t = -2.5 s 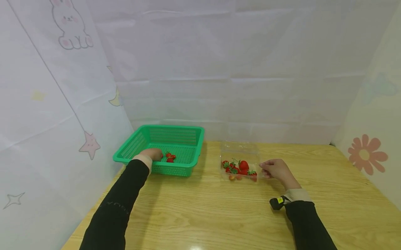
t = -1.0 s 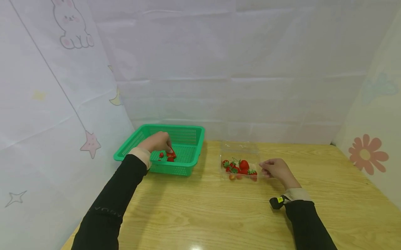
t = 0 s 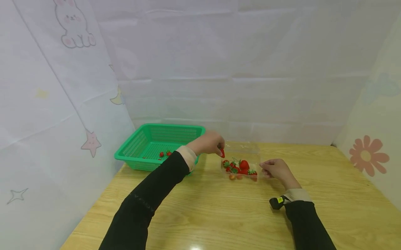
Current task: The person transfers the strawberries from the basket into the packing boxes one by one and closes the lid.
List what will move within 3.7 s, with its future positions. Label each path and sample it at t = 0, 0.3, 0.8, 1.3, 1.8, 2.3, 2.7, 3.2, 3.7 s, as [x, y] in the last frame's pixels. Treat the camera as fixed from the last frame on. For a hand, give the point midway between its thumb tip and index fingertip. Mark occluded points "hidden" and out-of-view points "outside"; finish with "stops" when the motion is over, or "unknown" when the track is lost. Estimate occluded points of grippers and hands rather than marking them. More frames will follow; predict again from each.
red strawberry: [222, 153] [228, 159] [229, 167] [227, 173] stops
left hand: [226, 155] [230, 161] [232, 169] [232, 170] [231, 172] [232, 173] [233, 172] [233, 167] [208, 147]

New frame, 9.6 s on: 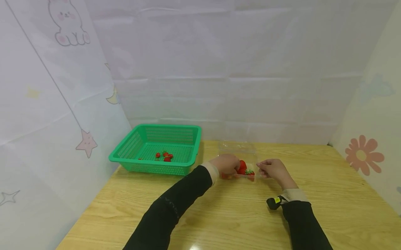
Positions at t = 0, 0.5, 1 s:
left hand: [240, 175] [239, 170] [215, 152]

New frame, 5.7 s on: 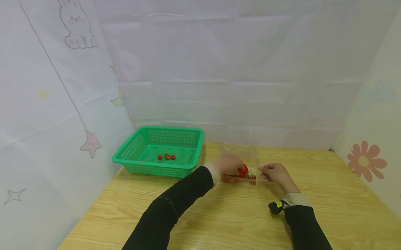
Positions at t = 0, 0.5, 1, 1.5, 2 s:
left hand: [246, 175] [248, 179] [248, 179] [243, 169] [210, 146]

